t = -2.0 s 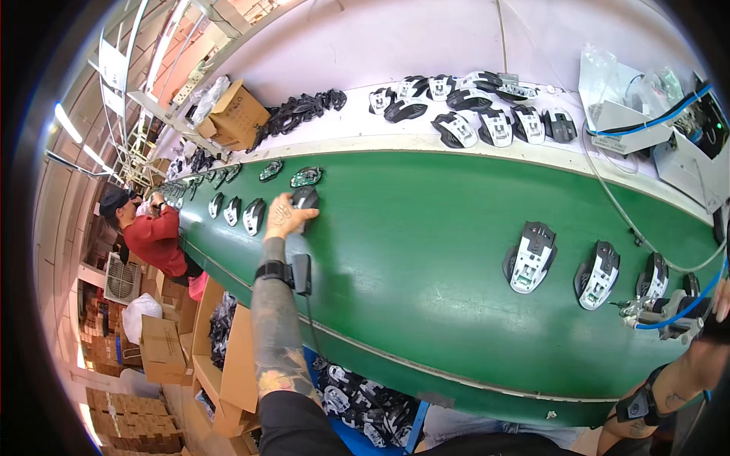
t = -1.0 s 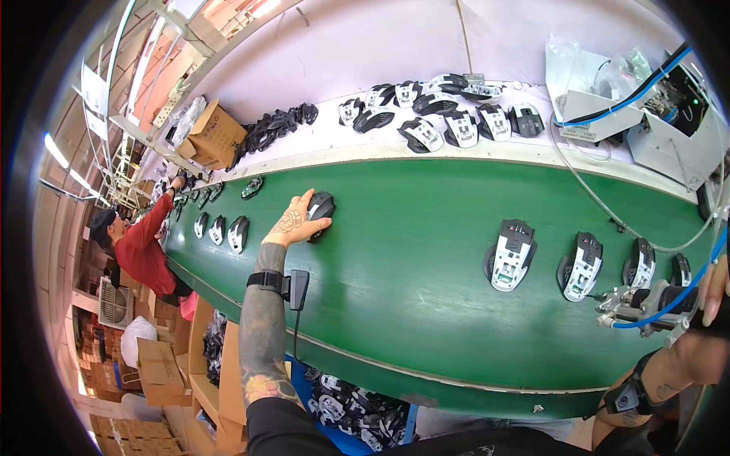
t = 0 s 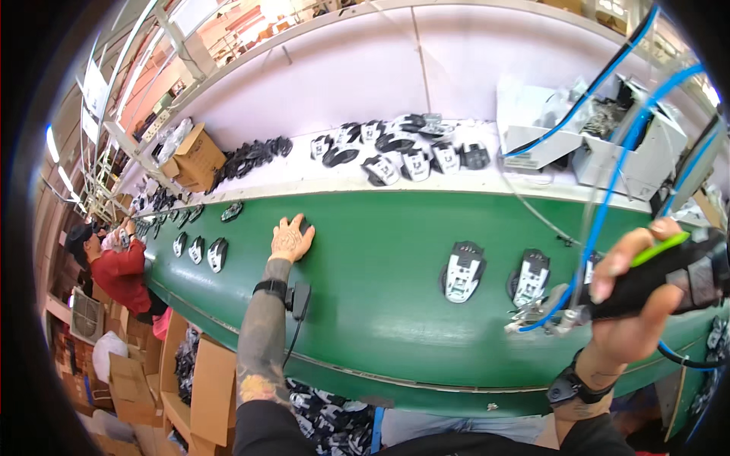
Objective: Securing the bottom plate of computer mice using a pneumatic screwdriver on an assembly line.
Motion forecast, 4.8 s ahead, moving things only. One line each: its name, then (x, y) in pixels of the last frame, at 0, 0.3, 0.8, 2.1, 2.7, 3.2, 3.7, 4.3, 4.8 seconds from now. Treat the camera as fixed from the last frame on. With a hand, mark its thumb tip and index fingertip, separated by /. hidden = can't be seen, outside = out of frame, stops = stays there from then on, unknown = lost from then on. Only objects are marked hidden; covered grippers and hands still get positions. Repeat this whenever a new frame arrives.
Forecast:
black pneumatic screwdriver: (644, 283) (651, 276) (637, 296) (632, 297) (629, 294) (630, 322) (593, 339) (616, 335) (581, 325)
black mouse bottom plate with circuit board: hidden (388, 236) (469, 288) (464, 287) (465, 290) (449, 275) (460, 284) (438, 272) (433, 276)
left hand: (313, 230)/(300, 215) (363, 211)/(389, 202) (465, 276)/(483, 251) (456, 274)/(474, 245) (458, 279)/(480, 247) (443, 258)/(454, 239) (454, 266)/(470, 244) (428, 253)/(437, 236) (432, 259)/(449, 240)

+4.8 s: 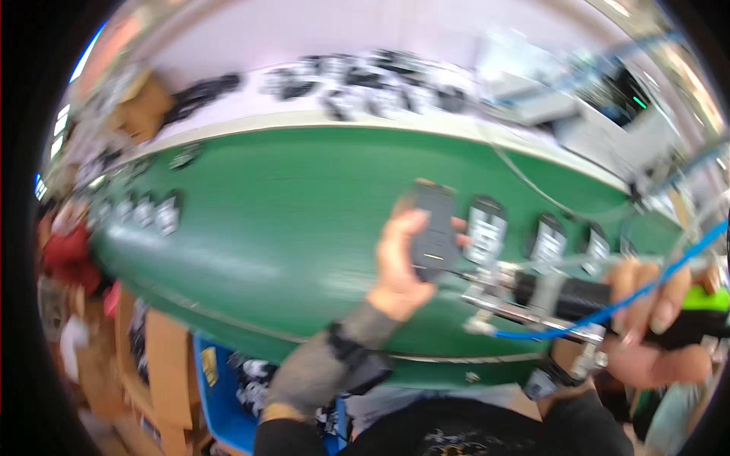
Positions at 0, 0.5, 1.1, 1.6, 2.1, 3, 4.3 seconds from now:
black pneumatic screwdriver: (605, 306) (591, 250) (529, 126) (454, 142) (440, 167) (404, 236) (623, 305)
black and white mouse top shell: hidden (436, 207) (586, 274) stops
left hand: (421, 211)/(438, 191) (451, 222)/(444, 190) (591, 244)/(574, 173) (488, 205)/(455, 148) (394, 262)/(334, 222) (423, 266)/(382, 206) (399, 353)/(411, 350)

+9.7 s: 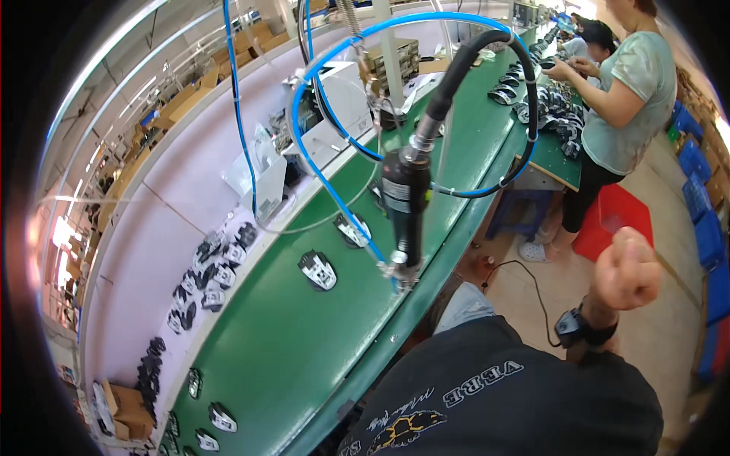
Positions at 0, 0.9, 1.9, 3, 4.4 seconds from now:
black pneumatic screwdriver: (406, 205) (346, 188) (394, 206) (346, 184) (337, 196)
black and white mouse top shell: (222, 417) (222, 411) (212, 380) hidden hidden
black mouse bottom plate with circuit board: (194, 383) (194, 383) hidden (304, 302) (304, 303)
left hand: outside (235, 405)/(214, 417) (224, 377)/(203, 371) (290, 295)/(292, 276) (290, 297)/(296, 275)
right hand: (632, 243)/(633, 258) (352, 241)/(359, 163) (351, 210)/(349, 174) (337, 158)/(298, 160) (320, 182)/(287, 185)

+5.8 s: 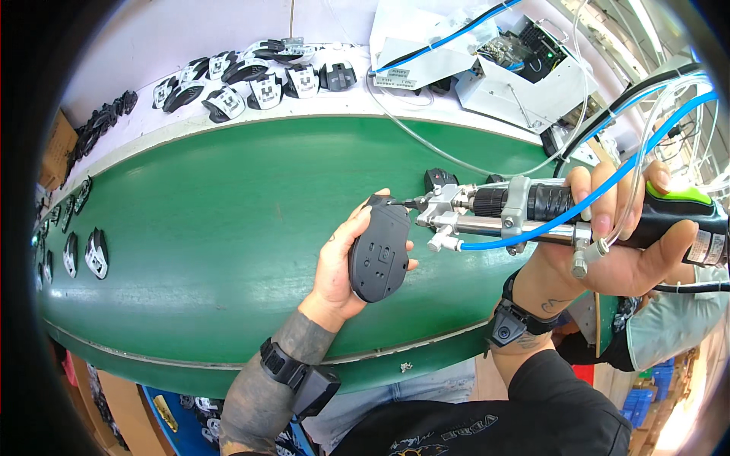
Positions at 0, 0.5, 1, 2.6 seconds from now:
black pneumatic screwdriver: (599, 211) (594, 218) (569, 249) (560, 270)
black mouse bottom plate with circuit board: (379, 249) (356, 232) (337, 216) (353, 225)
left hand: (364, 210)/(388, 193) (346, 197)/(354, 180) (305, 186)/(327, 161) (327, 194)/(343, 173)
right hand: (692, 248)/(664, 179) (699, 264)/(678, 190) (692, 291)/(662, 212) (687, 319)/(662, 240)

